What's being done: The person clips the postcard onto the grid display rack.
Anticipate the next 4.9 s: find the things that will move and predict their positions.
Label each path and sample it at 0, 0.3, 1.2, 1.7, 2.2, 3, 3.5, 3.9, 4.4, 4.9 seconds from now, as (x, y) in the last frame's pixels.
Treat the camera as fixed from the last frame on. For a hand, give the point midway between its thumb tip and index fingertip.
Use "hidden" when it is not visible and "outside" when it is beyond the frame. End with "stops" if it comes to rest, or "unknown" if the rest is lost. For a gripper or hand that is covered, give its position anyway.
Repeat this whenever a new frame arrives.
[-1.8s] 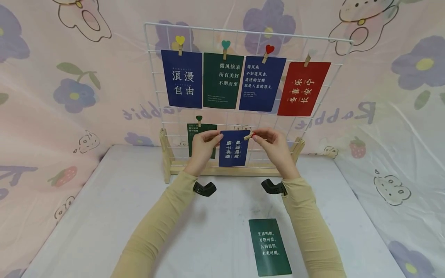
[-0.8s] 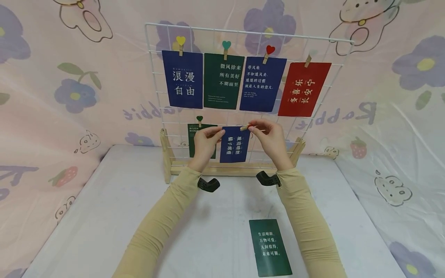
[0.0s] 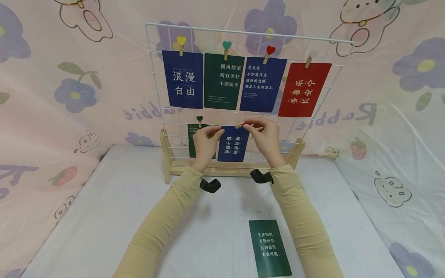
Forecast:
left hand: (224, 128) (224, 127) (225, 127) (224, 128) (223, 131) (223, 140) (228, 156) (231, 167) (232, 175) (238, 187)
right hand: (247, 122) (244, 122) (240, 121) (239, 121) (243, 121) (247, 134) (251, 144) (257, 151) (262, 159) (275, 169)

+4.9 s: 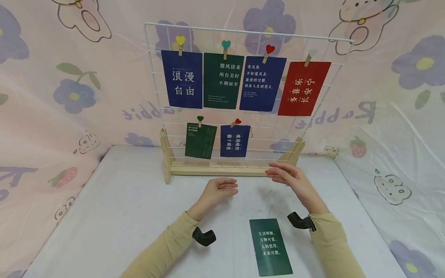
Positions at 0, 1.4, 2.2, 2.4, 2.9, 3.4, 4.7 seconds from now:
left hand: (238, 187) (249, 207) (252, 214) (253, 217) (255, 222) stops
right hand: (275, 168) (299, 195) (312, 203) (314, 205) (319, 208) (321, 212) (328, 216)

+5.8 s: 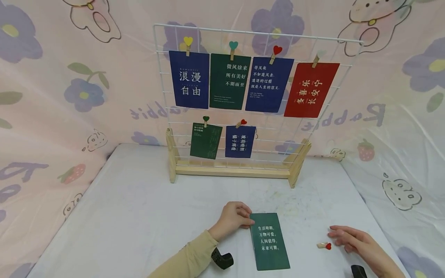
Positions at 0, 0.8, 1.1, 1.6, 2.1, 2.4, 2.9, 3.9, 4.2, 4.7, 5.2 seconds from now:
green postcard with white text: (269, 241) (268, 239) (268, 239) (267, 237) (263, 226) (262, 221) (261, 213) (258, 198) (258, 196) (257, 187) (258, 178)
wooden clip with red heart: (324, 246) (324, 246) (324, 246) (319, 236) (312, 222) (306, 216) (296, 204) (283, 182) (281, 179) (279, 172) (278, 166)
left hand: (255, 220) (254, 219) (254, 219) (253, 216) (250, 208) (248, 203) (247, 196) (245, 181) (245, 178) (246, 171) (248, 164)
right hand: (336, 232) (330, 243) (332, 247) (328, 240) (320, 222) (313, 215) (302, 203) (287, 179) (284, 176) (283, 169) (282, 162)

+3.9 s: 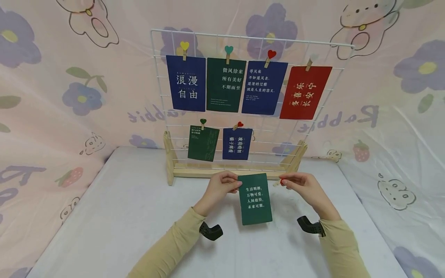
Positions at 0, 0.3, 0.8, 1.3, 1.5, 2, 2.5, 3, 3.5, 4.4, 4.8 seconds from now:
green postcard with white text: (254, 199) (255, 197) (254, 188) (255, 179) (256, 175) (258, 166) (261, 158) (261, 151) (263, 149) stops
wooden clip with red heart: (280, 183) (278, 180) (275, 173) (274, 167) (273, 165) (274, 155) (279, 145) (281, 137) (280, 130) (274, 129) (274, 129)
left hand: (242, 182) (242, 180) (243, 173) (245, 165) (246, 162) (248, 152) (253, 145) (253, 137) (256, 134) stops
right hand: (284, 180) (281, 177) (280, 170) (278, 163) (278, 161) (280, 152) (286, 142) (288, 134) (288, 127) (283, 126) (280, 125)

